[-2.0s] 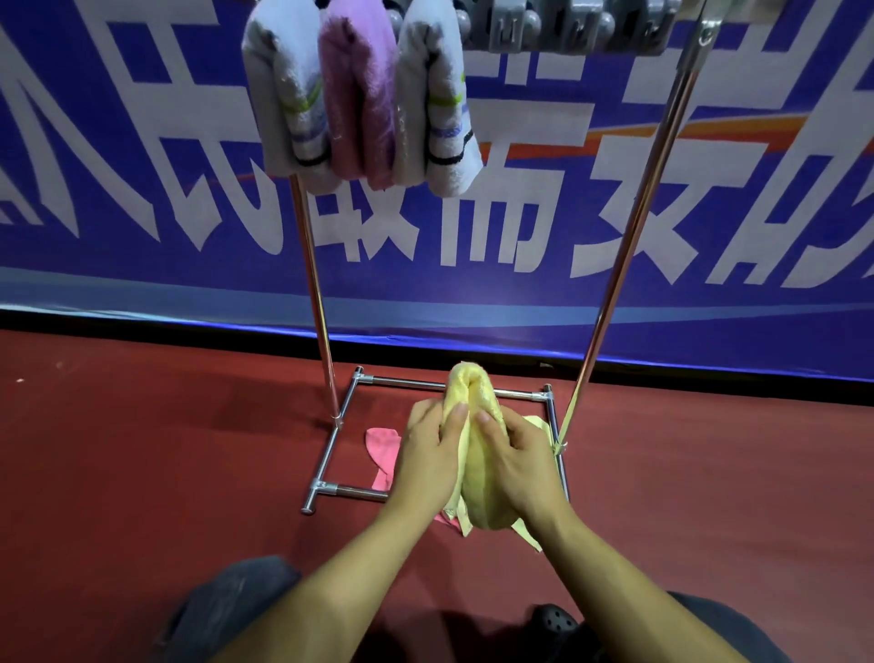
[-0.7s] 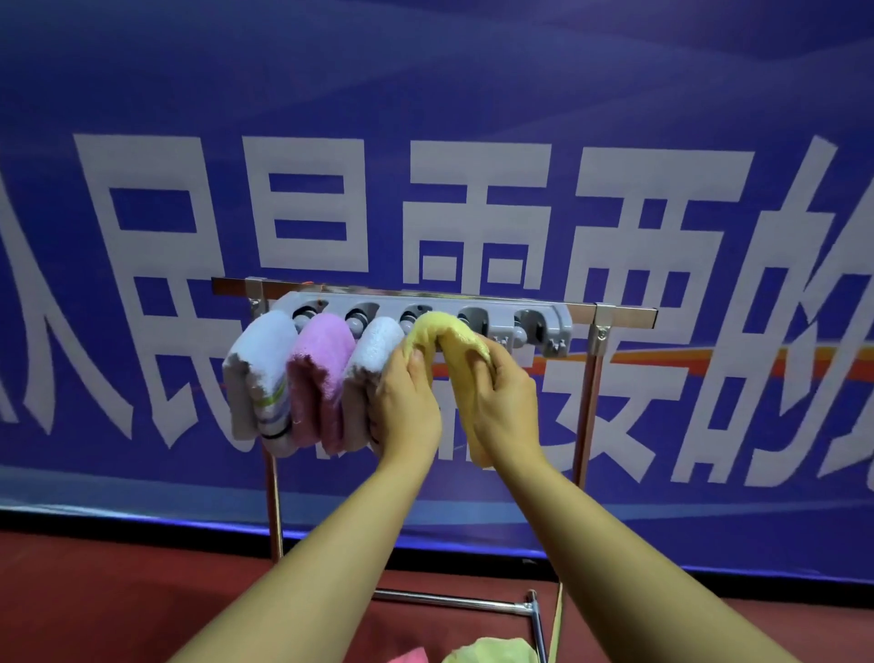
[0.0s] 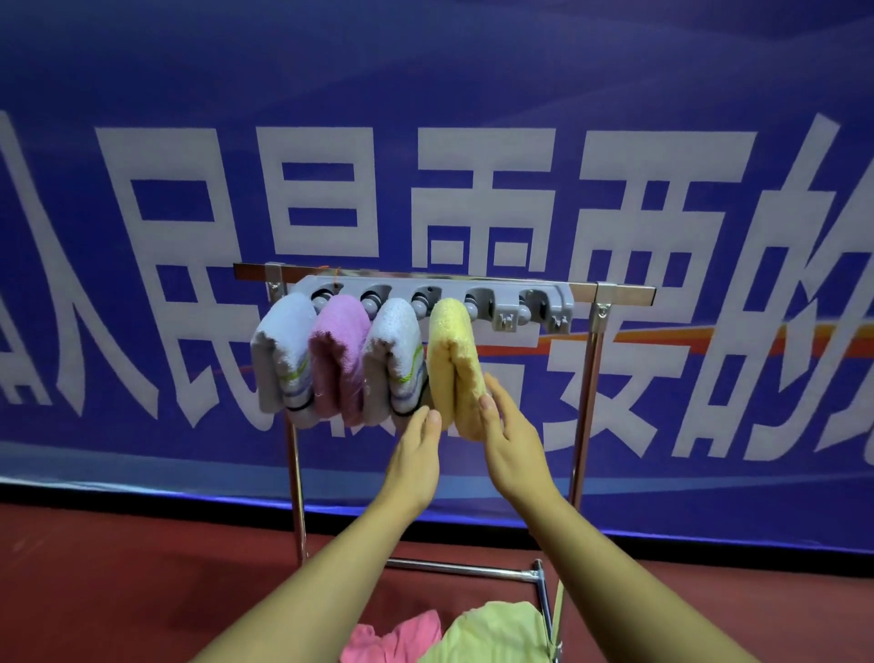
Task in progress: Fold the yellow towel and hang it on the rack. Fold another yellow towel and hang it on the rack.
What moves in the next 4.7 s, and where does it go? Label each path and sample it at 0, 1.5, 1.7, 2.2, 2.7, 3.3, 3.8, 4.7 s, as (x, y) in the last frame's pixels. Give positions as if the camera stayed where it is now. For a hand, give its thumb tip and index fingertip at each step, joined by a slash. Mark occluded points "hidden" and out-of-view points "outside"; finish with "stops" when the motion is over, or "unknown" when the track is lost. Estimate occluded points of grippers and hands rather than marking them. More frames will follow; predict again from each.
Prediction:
pale yellow towel: (492, 636) outside (482, 656) outside outside outside outside outside
left hand: (438, 408)/(431, 401) outside (437, 662)/outside (425, 546)/(415, 572) (420, 497)/(396, 569) (392, 475)/(367, 542) (399, 517)/(402, 504) outside
right hand: (484, 393)/(478, 369) outside outside outside/(489, 635) outside outside/(494, 659) (481, 654)/(446, 622) (459, 592)/(487, 491)

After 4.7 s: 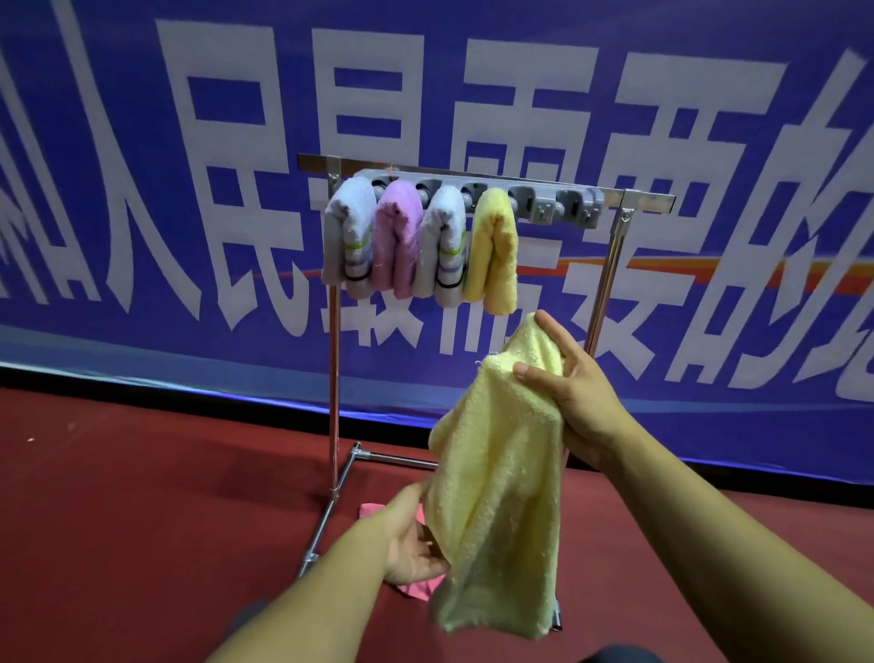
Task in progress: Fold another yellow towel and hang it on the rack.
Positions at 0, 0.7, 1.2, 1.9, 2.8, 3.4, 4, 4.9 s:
pale yellow towel: (500, 485) (473, 491) (485, 441) (486, 423) (471, 454) (470, 437) (466, 453) (446, 514)
left hand: (453, 476)/(466, 529) (367, 398)/(377, 400) (367, 310)/(363, 349) (378, 308)/(370, 328) (353, 313)/(361, 304) (363, 335)/(358, 325) (353, 345)/(353, 347) (359, 455)/(360, 455)
right hand: (511, 365)/(532, 309) (580, 401)/(573, 378) (594, 362)/(594, 362) (637, 333)/(634, 322) (615, 374)/(593, 363) (601, 375)/(608, 371) (608, 382)/(602, 389) (546, 469)/(545, 475)

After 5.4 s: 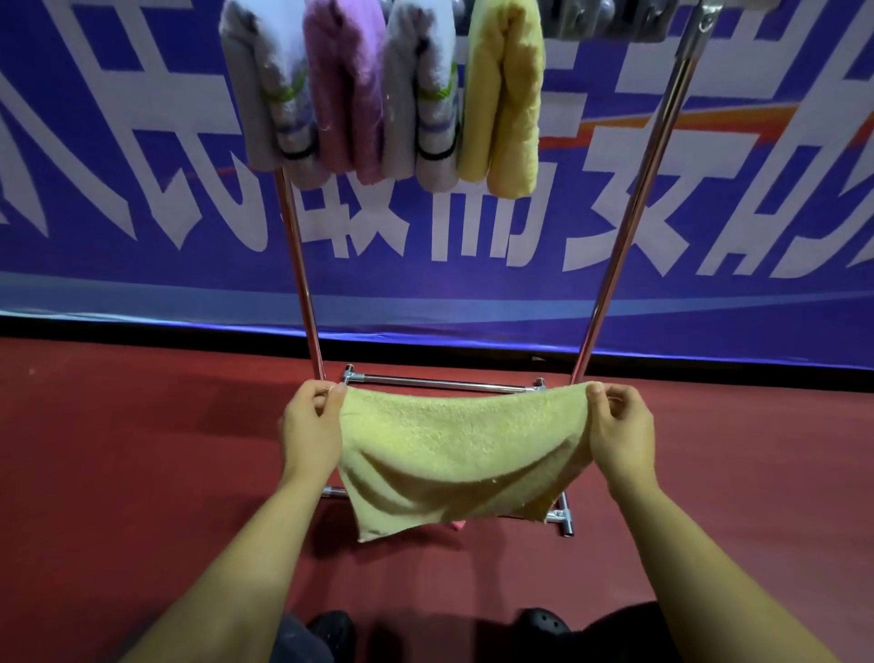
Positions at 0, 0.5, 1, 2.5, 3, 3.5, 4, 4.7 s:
pale yellow towel: (459, 454) (458, 502) (464, 475) (485, 449) (495, 461) (507, 437) (479, 439) (514, 458)
left hand: (339, 385)/(339, 394) (404, 400)/(402, 409) (452, 392)/(455, 402) (445, 414)/(444, 374) (461, 440)/(457, 426) (452, 419)/(443, 419) (445, 387)/(439, 368) (472, 471)/(514, 428)
right hand: (598, 382)/(595, 392) (526, 397)/(521, 414) (471, 391)/(466, 401) (517, 371)/(508, 373) (530, 379)/(521, 384) (566, 366)/(558, 373) (560, 372)/(552, 375) (550, 384)/(545, 392)

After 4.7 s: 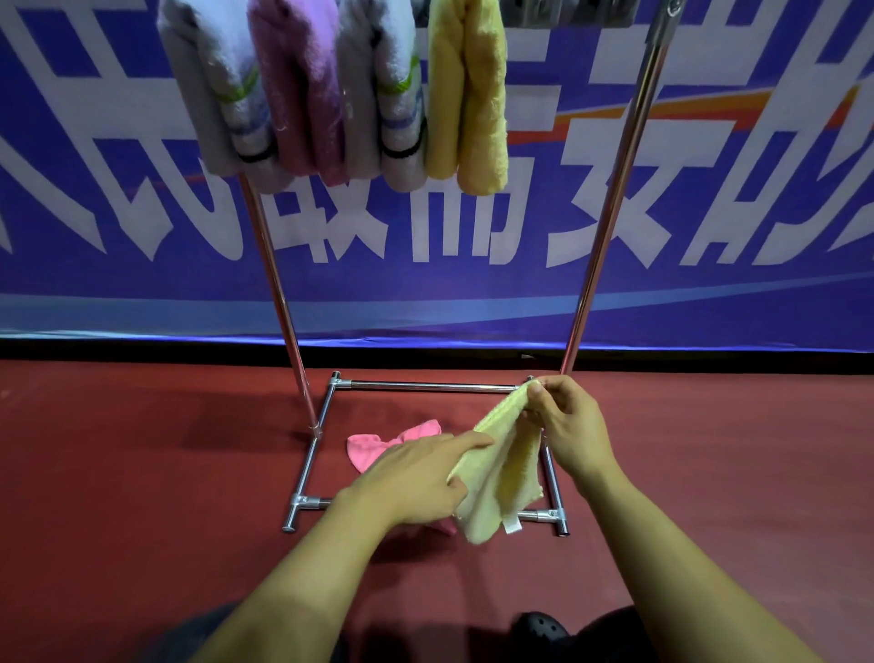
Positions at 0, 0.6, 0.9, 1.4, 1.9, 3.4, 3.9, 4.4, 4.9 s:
pale yellow towel: (498, 465) (452, 493) (449, 493) (462, 487) (464, 476) (443, 388) (448, 419) (458, 483) (455, 459)
left hand: (455, 481)/(497, 433) (451, 441)/(449, 408) (446, 443)/(447, 408) (433, 434)/(452, 405) (460, 418)/(436, 400) (451, 262)/(451, 263) (426, 273)/(419, 285) (402, 472)/(423, 471) (413, 373)/(462, 395)
right hand: (533, 386)/(529, 394) (467, 430)/(464, 435) (460, 435)/(461, 439) (456, 436)/(469, 432) (483, 404)/(488, 402) (428, 488)/(430, 464) (446, 443)/(476, 339) (450, 427)/(441, 375) (464, 395)/(455, 361)

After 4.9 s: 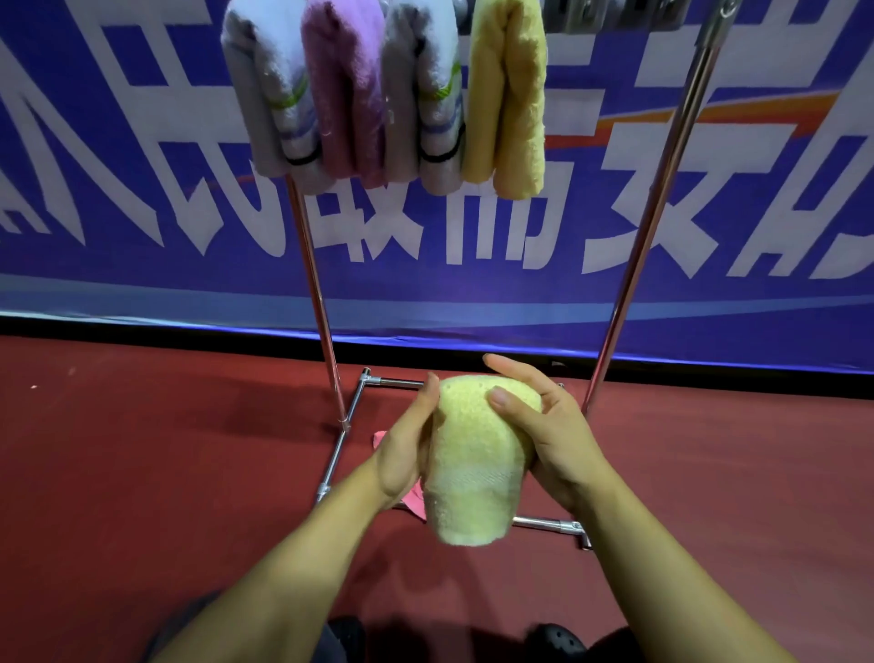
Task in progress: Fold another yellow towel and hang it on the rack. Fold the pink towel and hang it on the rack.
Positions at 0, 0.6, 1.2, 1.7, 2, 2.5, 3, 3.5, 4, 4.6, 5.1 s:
pale yellow towel: (477, 459) (481, 467) (469, 512) (504, 498) (495, 491) (484, 427) (526, 390) (656, 112) (606, 67) (601, 67) (593, 82)
left hand: (439, 372)/(487, 396) (491, 431)/(491, 424) (497, 473)/(501, 459) (512, 521)/(516, 481) (506, 505)/(501, 465) (502, 457)/(502, 406) (492, 356)/(511, 363) (599, 30)/(609, 71) (563, 2)/(570, 33) (579, 86)/(593, 110) (509, 335)/(486, 294)
right hand: (488, 396)/(481, 362) (518, 366)/(507, 362) (474, 413)/(475, 407) (512, 389)/(531, 415) (518, 389)/(521, 392) (489, 395)/(475, 407) (546, 354)/(525, 362) (749, 20)/(708, 7) outside/(636, 2) (650, 72)/(636, 64) (549, 325)/(558, 286)

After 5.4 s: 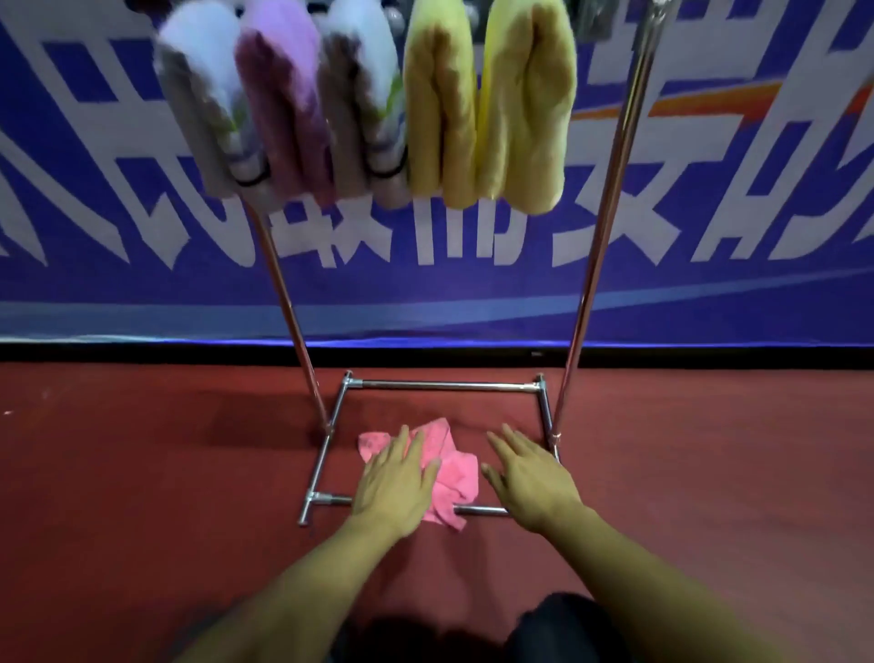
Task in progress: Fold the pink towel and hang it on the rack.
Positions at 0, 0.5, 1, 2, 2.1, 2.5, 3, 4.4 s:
bright pink towel: (437, 469) (437, 469) (424, 466) (391, 425) (375, 417) (348, 386) (389, 629) (403, 450)
left hand: (433, 454)/(418, 423) (430, 509)/(415, 495) (435, 482)/(428, 479) (436, 282)/(427, 288) (419, 216)/(412, 225) outside (302, 277)/(318, 304) (245, 314)/(260, 313)
right hand: (481, 459)/(490, 429) (467, 514)/(469, 490) (456, 504)/(460, 483) (394, 405)/(453, 287) (381, 398)/(453, 278) (289, 542)/(353, 409) (379, 476)/(431, 366) (577, 335)/(561, 318)

